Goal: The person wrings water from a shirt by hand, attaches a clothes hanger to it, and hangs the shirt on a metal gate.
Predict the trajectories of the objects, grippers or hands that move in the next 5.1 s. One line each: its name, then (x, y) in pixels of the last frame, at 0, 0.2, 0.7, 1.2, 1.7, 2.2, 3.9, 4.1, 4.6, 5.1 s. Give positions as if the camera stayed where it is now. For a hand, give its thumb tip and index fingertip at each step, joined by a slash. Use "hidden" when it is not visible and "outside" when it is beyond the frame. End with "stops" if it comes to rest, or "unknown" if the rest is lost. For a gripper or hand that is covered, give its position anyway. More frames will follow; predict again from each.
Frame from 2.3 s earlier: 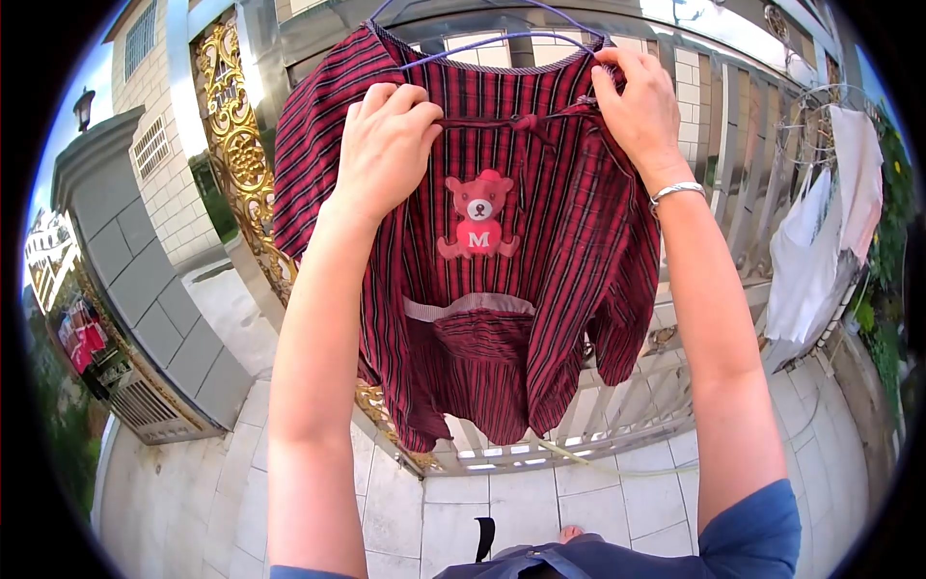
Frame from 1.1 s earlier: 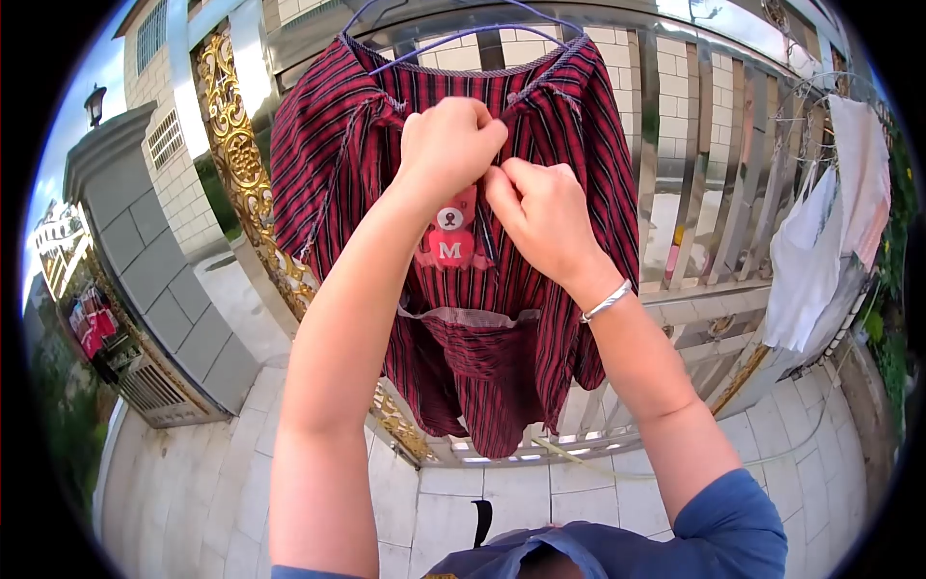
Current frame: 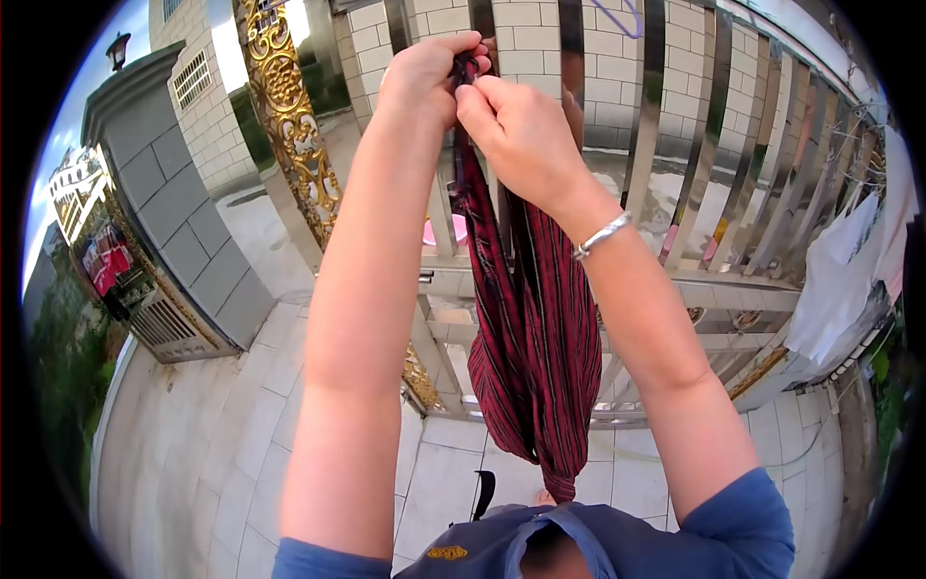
red striped shirt with bear print: (532, 318) (499, 327) (419, 382) (404, 485) outside outside outside outside (371, 566) (431, 511)
left hand: (478, 28)/(475, 38) (462, 52)/(462, 62) (362, 113)/(409, 116) (270, 225)/(281, 229) (127, 398)/(144, 381) (88, 414)/(99, 413) (159, 499)/(163, 477) (148, 465)/(161, 461) (227, 482)/(204, 441) (185, 396)/(189, 394)
right hand: (466, 94)/(487, 122) (468, 120)/(478, 160) (436, 189)/(440, 223) (326, 343)/(338, 355) (150, 492)/(219, 468) (114, 500)/(149, 490) unknown

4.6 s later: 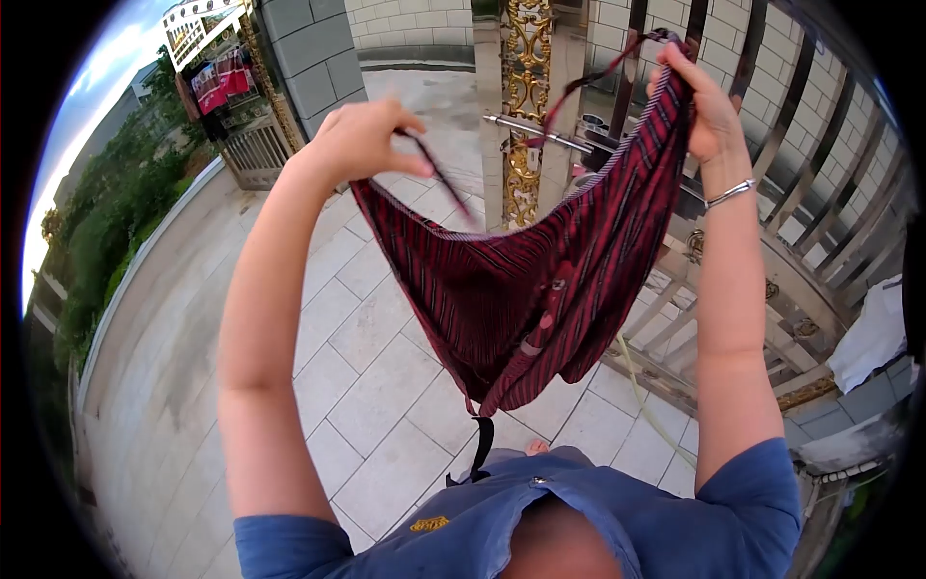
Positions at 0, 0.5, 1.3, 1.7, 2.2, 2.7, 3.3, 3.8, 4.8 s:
red striped shirt with bear print: (528, 297) (614, 250) (686, 176) (677, 154) (666, 159) (693, 188) (528, 263) (450, 255) (408, 274)
purple wire clothes hanger: hidden hidden outside hidden (714, 73) (697, 93) (514, 155) (401, 147) (420, 194)
left hand: (420, 171)/(413, 133) (430, 87)/(428, 91) outside outside outside (615, 46)/(620, 47) (422, 136)/(430, 135) (336, 154)/(343, 162) (422, 172)/(404, 178)
right hand: (672, 51)/(658, 60) (804, 91)/(795, 87) (806, 20)/(800, 30) unknown

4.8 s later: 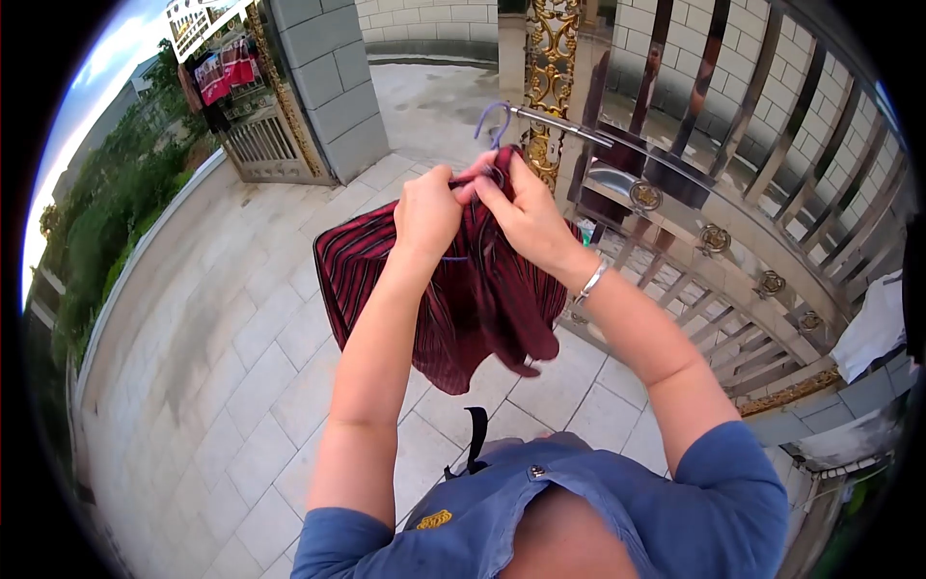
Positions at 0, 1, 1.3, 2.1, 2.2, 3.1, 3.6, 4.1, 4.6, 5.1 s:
red striped shirt with bear print: (456, 289) (490, 297) (497, 298) (501, 285) (505, 281) (536, 294) (537, 284) (539, 273) (498, 239) (568, 299)
purple wire clothes hanger: (470, 210) (489, 218) (500, 213) (504, 191) (514, 184) (558, 195) (557, 188) (555, 183) (553, 118) (532, 159)
left hand: (467, 185)/(447, 189) (482, 185)/(456, 180) (486, 182)/(470, 188) (477, 215)/(471, 207) (430, 174)/(430, 171) (545, 166)/(540, 171) (552, 138)/(544, 157) (461, 41)/(461, 42) (641, 176)/(627, 157) (519, 170)/(528, 154)
right hand: (480, 176)/(476, 174) (480, 154)/(495, 184) (478, 148)/(497, 181) (501, 165)/(507, 160) (514, 157)/(517, 152) (568, 160)/(569, 149) (566, 155)/(564, 141) (575, 149)/(569, 140) (564, 112)/(563, 116) (528, 175)/(531, 170)

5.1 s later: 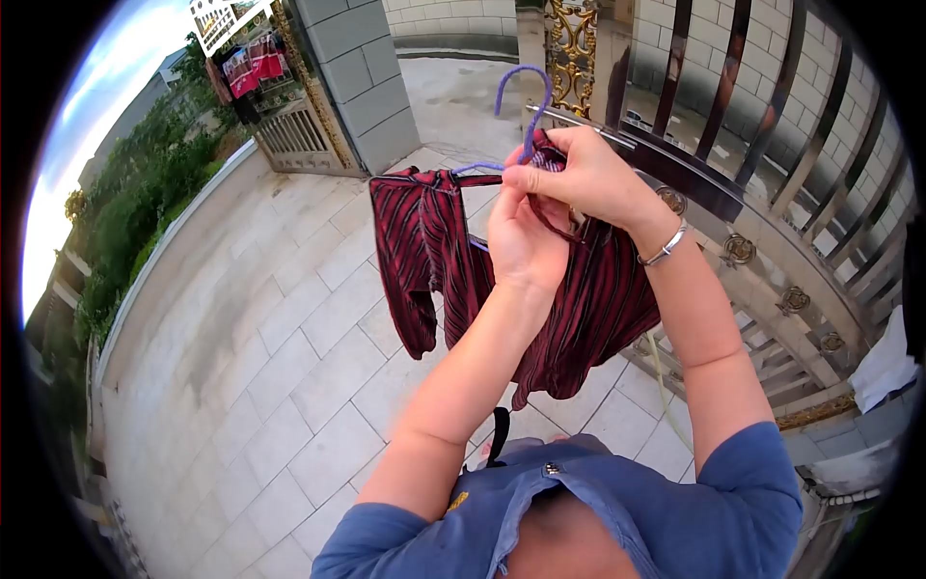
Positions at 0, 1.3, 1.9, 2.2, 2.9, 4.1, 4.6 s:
red striped shirt with bear print: (557, 311) (511, 349) (488, 357) (483, 338) (523, 326) (531, 312) (522, 323)
purple wire clothes hanger: (521, 162) (556, 263) (520, 237) (518, 266) (562, 244) (537, 241) (538, 254)
left hand: (511, 173)/(521, 157) (493, 223)/(536, 248) (487, 274)/(531, 285) (458, 206)/(459, 210) (530, 193)/(531, 199) (513, 177)/(508, 188) (519, 192)/(520, 208)
right hand: (514, 180)/(522, 174) (580, 249)/(537, 187) (535, 225)/(525, 206) (541, 226)/(529, 213) (570, 201)/(558, 178) (546, 191)/(571, 197) (550, 249)/(570, 234)

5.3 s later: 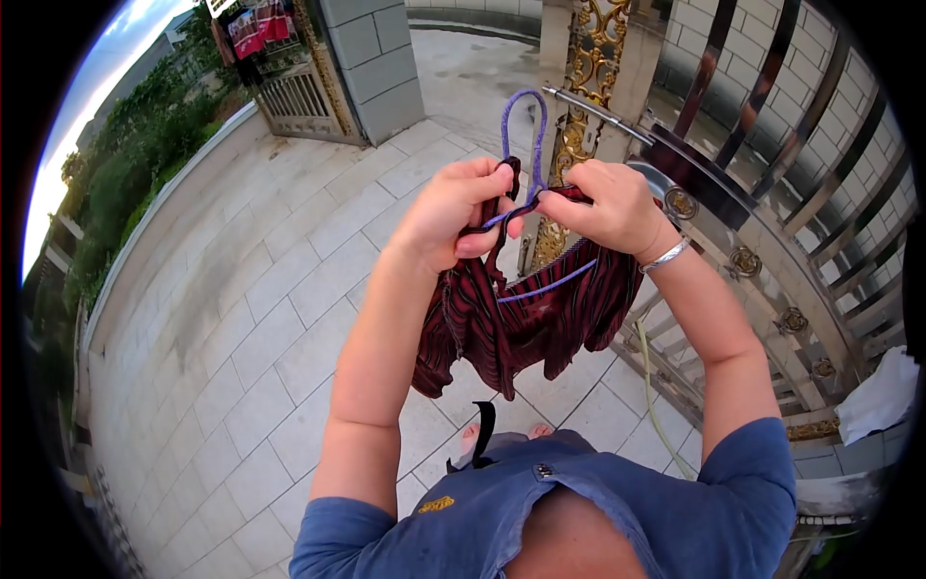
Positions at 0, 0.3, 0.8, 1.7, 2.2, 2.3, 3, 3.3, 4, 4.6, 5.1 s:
red striped shirt with bear print: (521, 318) (513, 307) (491, 306) (488, 328) (479, 332) (476, 333) (489, 335) (485, 333) (474, 335) (453, 339) (370, 353)
purple wire clothes hanger: (538, 239) (530, 225) (513, 220) (506, 242) (504, 262) (501, 259) (507, 265) (511, 252) (498, 247) (484, 259) (404, 304)
left hand: (508, 167)/(510, 182) (498, 143)/(501, 160) (479, 139)/(480, 156) (467, 166)/(468, 179) (477, 187)/(480, 193) (472, 187)/(477, 193) (486, 206)/(504, 222) (494, 199)/(506, 213) (468, 171)/(471, 187) (456, 173)/(474, 150) (383, 220)/(381, 153)
right hand: (563, 205)/(550, 204) (561, 182)/(534, 182) (543, 198)/(528, 198) (507, 176)/(515, 182) (500, 214)/(523, 239) (496, 207)/(520, 233) (526, 259)/(531, 233) (523, 256)/(510, 241) (507, 238)/(503, 223) (485, 184)/(483, 174) (392, 232)/(391, 196)

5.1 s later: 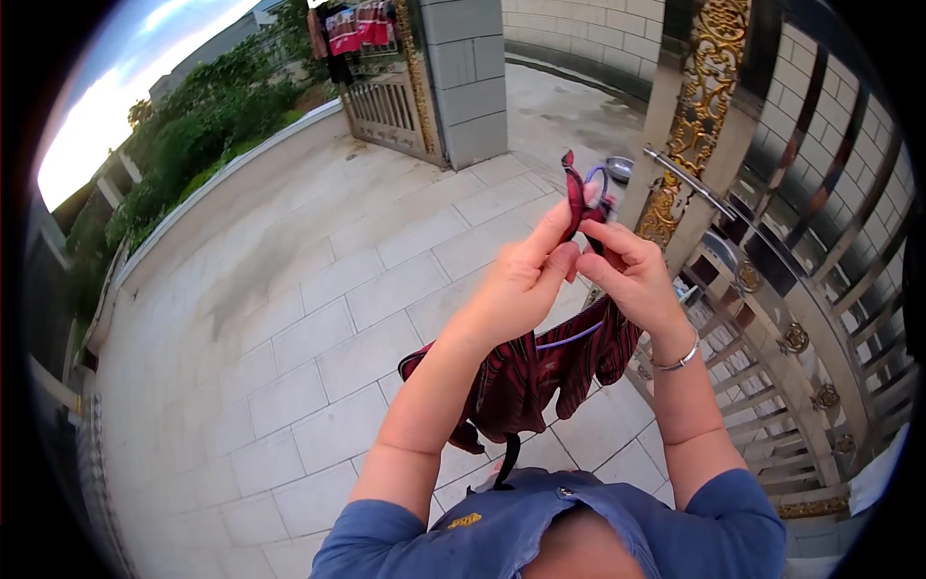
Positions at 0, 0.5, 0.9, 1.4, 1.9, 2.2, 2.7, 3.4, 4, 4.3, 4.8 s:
red striped shirt with bear print: (528, 369) (391, 407) (367, 430) (410, 422) (482, 367) (484, 331) (366, 249) (318, 173) (302, 136) (291, 125) (293, 120)
purple wire clothes hanger: (572, 330) (434, 370) (402, 392) (453, 363) (515, 320) (504, 280) (385, 202) (326, 147) (308, 119) (300, 109) (299, 105)
left hand: (567, 252)/(579, 191) (426, 291)/(432, 236) (376, 304)/(379, 271) (428, 331)/(426, 352) (508, 278)/(525, 285) (483, 236)/(501, 236) (370, 176)/(375, 171) (319, 123)/(322, 122) (299, 103)/(303, 105) (294, 93)/(297, 96) (292, 93)/(293, 95)
right hand: (576, 264)/(574, 231) (440, 283)/(436, 269) (402, 295)/(390, 276) (461, 272)/(451, 266) (533, 243)/(531, 232) (504, 204)/(505, 193) (379, 154)/(376, 155) (327, 123)/(319, 116) (306, 103)/(301, 97) (299, 95)/(299, 90) (298, 97)/(303, 96)

